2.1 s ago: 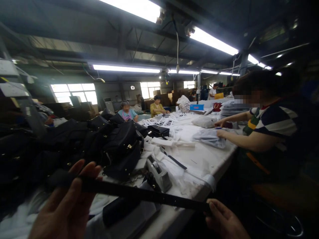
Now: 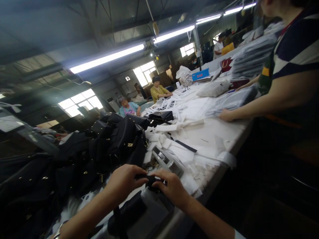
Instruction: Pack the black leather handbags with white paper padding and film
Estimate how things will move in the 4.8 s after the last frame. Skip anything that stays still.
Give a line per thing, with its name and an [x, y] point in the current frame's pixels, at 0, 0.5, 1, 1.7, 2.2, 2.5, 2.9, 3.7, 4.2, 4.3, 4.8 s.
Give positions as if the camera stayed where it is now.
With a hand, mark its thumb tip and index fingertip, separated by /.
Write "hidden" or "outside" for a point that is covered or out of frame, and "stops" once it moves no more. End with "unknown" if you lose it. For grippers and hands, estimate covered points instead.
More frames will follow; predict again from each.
black handbag with protective film: [140, 214] [140, 215] [141, 215] [142, 213] [140, 217] [142, 218] [144, 219] [149, 214] [151, 211] [153, 212] [155, 208]
black leather strap: [140, 179] [141, 178] [144, 178] [141, 179] [142, 180] [146, 182] [148, 184] [155, 183] [150, 183] stops
left hand: [146, 179]/[148, 175] [149, 179]/[150, 173] [152, 179]/[154, 177] [152, 178]/[151, 173] [149, 179]/[149, 179] [155, 187]/[157, 177] [155, 188]/[156, 183] [155, 187]/[155, 183] [154, 187]/[155, 183] stops
right hand: [152, 184]/[149, 177] [153, 185]/[150, 175] [152, 186]/[150, 177] [156, 185]/[152, 175] [154, 184]/[151, 177] [157, 188]/[152, 174] [154, 187]/[154, 180] [185, 182]/[181, 178] [161, 184]/[159, 179] [159, 184]/[159, 181] [162, 181]/[161, 180]

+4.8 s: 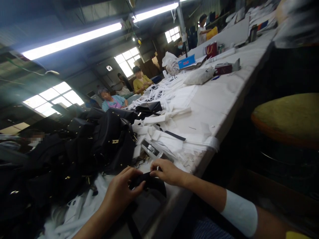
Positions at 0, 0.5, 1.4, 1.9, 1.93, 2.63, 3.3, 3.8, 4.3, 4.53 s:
black handbag with protective film: [143, 206] [143, 206] [121, 226] [122, 224] [122, 224] [121, 223] [119, 225] [120, 225] [121, 223] [121, 221]
black leather strap: [139, 179] [137, 181] [119, 210] [120, 209] [120, 209] [118, 210] [118, 212] [120, 211] [121, 208] [121, 206]
left hand: [143, 181]/[143, 176] [142, 182]/[143, 176] [130, 202]/[126, 201] [128, 205]/[124, 201] [128, 205]/[124, 201] [127, 207]/[124, 200] [128, 208]/[125, 202] [128, 209]/[124, 205] [129, 205]/[124, 201] [127, 206]/[124, 200]
right hand: [151, 174]/[151, 174] [146, 177]/[144, 177] [135, 198]/[136, 198] [133, 202]/[136, 200] [133, 202]/[136, 200] [133, 205]/[135, 201] [136, 205]/[136, 203] [134, 205]/[138, 201] [135, 205]/[136, 200] [134, 202]/[135, 199]

